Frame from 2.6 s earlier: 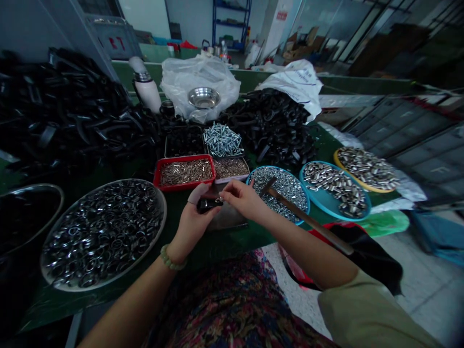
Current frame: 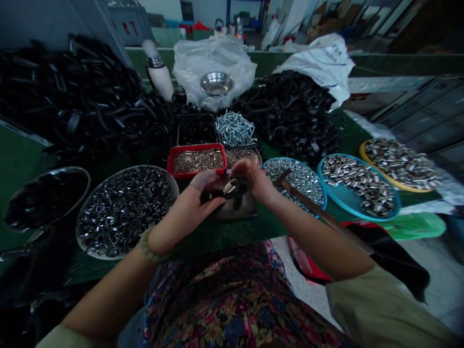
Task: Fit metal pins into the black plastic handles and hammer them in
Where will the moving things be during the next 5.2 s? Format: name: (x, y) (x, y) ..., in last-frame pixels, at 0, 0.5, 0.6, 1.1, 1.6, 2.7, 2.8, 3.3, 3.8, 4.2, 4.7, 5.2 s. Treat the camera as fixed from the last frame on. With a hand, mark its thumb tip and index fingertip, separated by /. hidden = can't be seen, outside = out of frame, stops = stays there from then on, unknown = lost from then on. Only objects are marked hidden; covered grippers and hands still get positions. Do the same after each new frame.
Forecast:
wooden-handled hammer: (310, 204) (310, 204) (310, 204) (310, 204) (310, 204) (253, 183) (237, 185) (291, 181) (312, 201) stops
black plastic handle with metal fitting: (215, 194) (221, 200) (221, 200) (221, 200) (225, 198) (224, 199) (222, 196) (228, 193) stops
curved black plastic lever: (240, 189) (229, 186) (229, 186) (229, 186) (232, 186) (230, 187) (228, 187) (233, 201) stops
short metal sleeve: (229, 188) (234, 192) (234, 192) (234, 192) (235, 192) (234, 192) (233, 190) (246, 184) hidden hidden hidden hidden
left hand: (222, 193)/(222, 174) (204, 162)/(209, 159) (199, 153)/(201, 152) (203, 153)/(207, 149) (223, 185)/(227, 175) (220, 203)/(220, 182) (220, 202)/(216, 178) (231, 196)/(236, 191) (234, 161)/(232, 162) (239, 153)/(239, 155) (228, 185)/(230, 185) (228, 197)/(229, 195)
right hand: (246, 155)/(230, 171) (209, 155)/(208, 154) (212, 153)/(210, 151) (241, 183)/(240, 185) (242, 192)/(239, 185) (253, 190)/(247, 181) (243, 193)/(237, 185) (284, 181)/(285, 174) (241, 155)/(242, 154) (240, 179)/(237, 180) stops

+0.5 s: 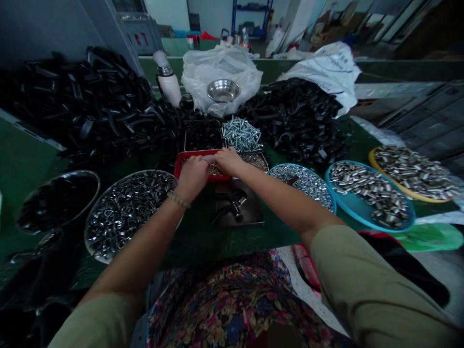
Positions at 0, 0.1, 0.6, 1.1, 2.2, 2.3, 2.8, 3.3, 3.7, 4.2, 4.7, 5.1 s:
wooden-handled hammer: (293, 183) (293, 183) (293, 183) (293, 183) (263, 194) (246, 196) (300, 192) (323, 214) stops
black plastic handle with metal fitting: (228, 208) (228, 208) (228, 208) (232, 207) (232, 208) (230, 205) (236, 202) stops
curved black plastic lever: (236, 194) (236, 194) (236, 194) (240, 195) (238, 196) (235, 196) (241, 210) stops
short metal sleeve: (241, 201) (241, 201) (241, 201) (243, 201) (242, 201) (241, 199) (255, 193) hidden hidden hidden hidden hidden
left hand: (212, 171)/(217, 167) (207, 161)/(209, 160) (211, 161)/(215, 157) (231, 194)/(235, 184) (227, 213)/(228, 191) (227, 211)/(225, 187) (239, 206)/(244, 200) (242, 169)/(240, 171) (247, 161)/(246, 163) (236, 194)/(238, 194) (235, 206)/(236, 204) (236, 211)/(238, 209)
right hand: (217, 164)/(216, 162) (220, 161)/(217, 160) (249, 192)/(248, 194) (250, 202)/(247, 194) (262, 201)/(255, 191) (252, 204)/(245, 195) (293, 191)/(293, 184) (249, 164)/(249, 162) (248, 188)/(244, 189) (243, 193)/(242, 193) (245, 190)/(243, 191) (244, 189)/(242, 191)

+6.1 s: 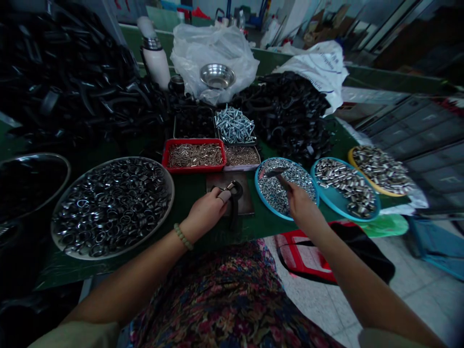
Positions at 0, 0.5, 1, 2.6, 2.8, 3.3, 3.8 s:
wooden-handled hammer: (286, 185) (264, 176) (263, 186) (273, 189) (261, 195) (250, 199) (314, 207)
left hand: (225, 204)/(228, 199) (224, 203)/(227, 199) (224, 189)/(225, 180) (232, 198)/(232, 195) (226, 210)/(230, 192) (210, 218)/(217, 208) (73, 162)/(68, 159)
right hand: (287, 193)/(283, 182) (259, 189)/(253, 172) (260, 197)/(254, 177) (272, 200)/(267, 187) (264, 207)/(258, 188) (260, 210)/(253, 194) (258, 197)/(265, 201)

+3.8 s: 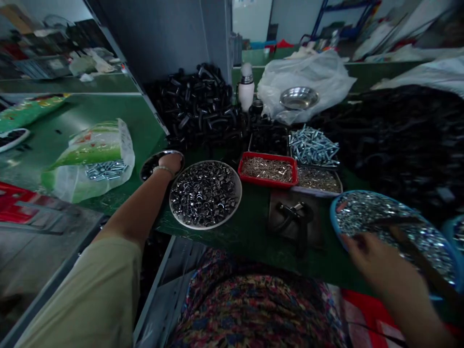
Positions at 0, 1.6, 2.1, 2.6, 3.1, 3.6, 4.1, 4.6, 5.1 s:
black plastic handle with metal fitting: (283, 215) (283, 222) (205, 211) (135, 201) (146, 197) stops
curved black plastic lever: (302, 229) (312, 231) (224, 218) (152, 207) (158, 205) stops
silver bolt: hidden hidden hidden hidden (305, 190) (329, 195) (308, 206) (302, 226) (292, 225)
left hand: (188, 159)/(186, 157) (298, 249)/(299, 227) unknown
right hand: (337, 233)/(346, 241) (310, 247)/(301, 230) (317, 148)/(313, 146) (307, 145)/(308, 147) (310, 189)/(309, 189) (328, 198)/(330, 194) (308, 210)/(303, 205) (312, 222)/(308, 226) (296, 233)/(293, 227)

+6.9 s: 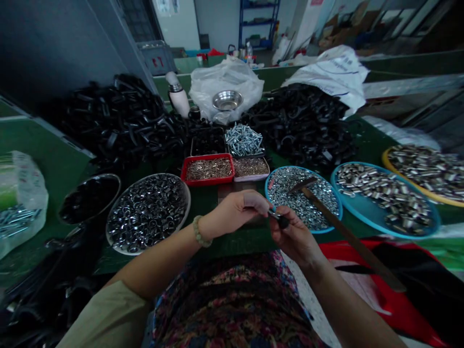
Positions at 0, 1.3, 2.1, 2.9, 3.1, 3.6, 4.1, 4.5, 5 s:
wooden-handled hammer: (338, 225) (338, 225) (338, 225) (338, 225) (338, 225) (338, 225) (338, 225) (338, 225) (300, 193)
silver bolt: (273, 214) (248, 202) (256, 227) (241, 216) (231, 211) hidden hidden hidden hidden
small black plastic knob: (283, 221) (253, 213) (261, 231) (244, 220) hidden hidden hidden hidden hidden
black plastic handle: hidden (166, 159) (244, 220) (231, 210) (224, 208) (238, 205) stops
left hand: (264, 212)/(267, 216) (182, 154)/(172, 149) (255, 235)/(249, 207) (241, 222)/(236, 199) (233, 216)/(225, 186) (240, 215)/(246, 204) (240, 216)/(239, 196) stops
right hand: (281, 222)/(275, 216) (259, 217)/(249, 209) (264, 232)/(260, 215) (242, 220)/(247, 212) (232, 206)/(236, 203) (220, 160)/(218, 160) (245, 196)/(244, 197) (244, 199)/(244, 200) (302, 200)/(302, 192)

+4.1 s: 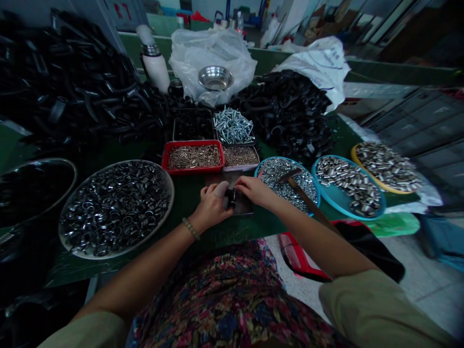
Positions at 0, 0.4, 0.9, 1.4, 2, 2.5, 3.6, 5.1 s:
wooden-handled hammer: (307, 200) (307, 200) (291, 185) (259, 187) (334, 208) stops
black plastic handle: (230, 196) (230, 197) (230, 198) (232, 199) (230, 185) (229, 193) (234, 189) (224, 210)
short metal sleeve: hidden hidden hidden hidden hidden (274, 186) (236, 178) (235, 192)
left hand: (231, 208)/(231, 187) (231, 207)/(230, 185) (231, 207)/(229, 187) (230, 206)/(235, 189) (237, 177)/(225, 163) (238, 184)/(224, 171) (243, 188)/(239, 184) (237, 199)/(235, 194)
right hand: (237, 187)/(235, 189) (235, 191)/(235, 191) (291, 192)/(291, 183) (263, 195)/(257, 184) (330, 182)/(325, 176) (274, 187)/(275, 183) (260, 154)/(249, 152) (238, 184)/(245, 199)

